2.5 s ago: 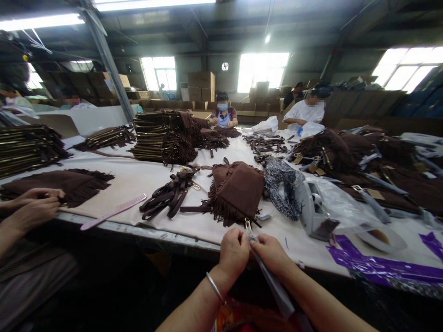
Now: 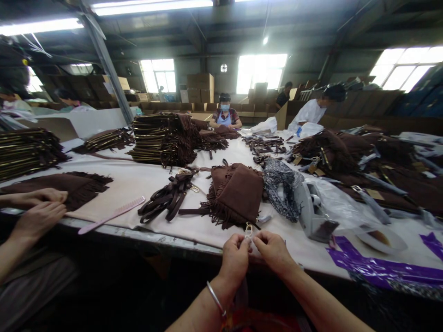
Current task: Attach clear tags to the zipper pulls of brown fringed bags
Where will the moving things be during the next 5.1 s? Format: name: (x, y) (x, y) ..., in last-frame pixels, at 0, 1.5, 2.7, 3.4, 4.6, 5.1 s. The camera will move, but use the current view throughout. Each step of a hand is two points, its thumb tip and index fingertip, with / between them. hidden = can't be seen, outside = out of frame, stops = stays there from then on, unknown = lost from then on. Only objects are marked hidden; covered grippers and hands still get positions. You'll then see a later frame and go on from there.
brown fringed bag with wrist strap: (239, 195) (243, 195) (243, 196) (244, 198) (248, 190) (317, 163)
clear plastic sleeve: (249, 247) (248, 249) (246, 280) (261, 280) (238, 248) hidden
left hand: (249, 239)/(250, 244) (252, 246)/(255, 255) (256, 243)/(258, 254) (259, 234)/(257, 241) (242, 232)/(237, 238) unknown
right hand: (255, 237)/(255, 246) (251, 237)/(251, 244) (251, 240)/(251, 247) (259, 240)/(255, 245) (253, 201)/(254, 209) (283, 178)/(275, 180)

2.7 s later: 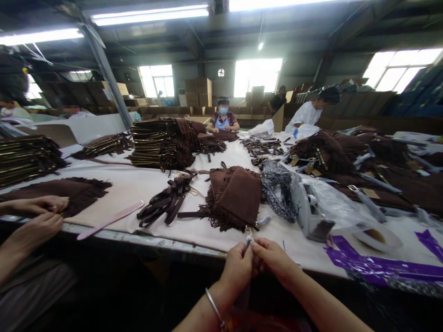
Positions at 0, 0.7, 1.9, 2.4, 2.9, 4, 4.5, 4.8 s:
brown fringed bag with wrist strap: (239, 197) (239, 198) (234, 198) (240, 194) (386, 160) stops
clear plastic sleeve: (244, 281) (259, 280) (236, 250) hidden hidden hidden hidden hidden
brown fringed bag with wrist strap: hidden hidden hidden (243, 164) (243, 164) hidden (245, 187) (248, 189)
left hand: (254, 244)/(256, 255) (256, 235)/(255, 242) (239, 234)/(235, 239) unknown
right hand: (249, 242)/(249, 249) (256, 241)/(253, 246) (251, 202)/(252, 210) (278, 179)/(271, 181) (295, 196)/(290, 195) (263, 233)/(258, 235) (264, 233)/(258, 235) (265, 238)/(257, 224)

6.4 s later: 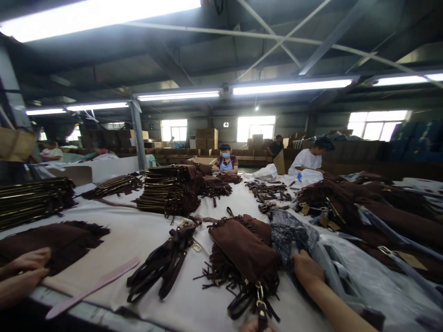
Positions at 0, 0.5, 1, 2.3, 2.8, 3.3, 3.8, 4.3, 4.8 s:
brown fringed bag with wrist strap: (258, 257) (253, 257) (267, 263) (268, 269) (266, 267) (262, 266) (262, 266) (256, 263) (251, 262)
right hand: (297, 258)/(293, 264) (299, 323)/outside (295, 318)/outside outside outside outside outside outside (271, 315)/outside

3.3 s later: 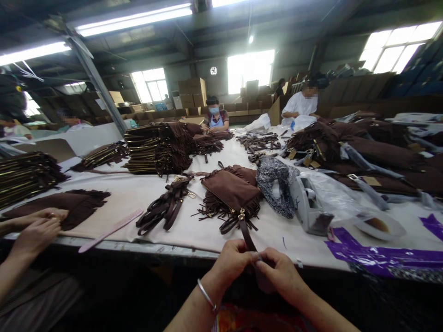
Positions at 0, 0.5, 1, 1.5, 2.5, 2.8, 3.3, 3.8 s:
clear plastic sleeve: (264, 279) (269, 298) (265, 294) (271, 276) (262, 265) (262, 262) (257, 260) (255, 265)
left hand: (261, 256)/(259, 254) (242, 224)/(242, 225) (242, 220)/(243, 221) (244, 224)/(242, 223) unknown
right hand: (256, 261)/(257, 265) (255, 272)/(262, 281) (254, 272)/(262, 280) (247, 228)/(252, 239) (242, 219)/(245, 230) (243, 216)/(245, 227) (243, 216)/(243, 226) (245, 242)/(241, 234)

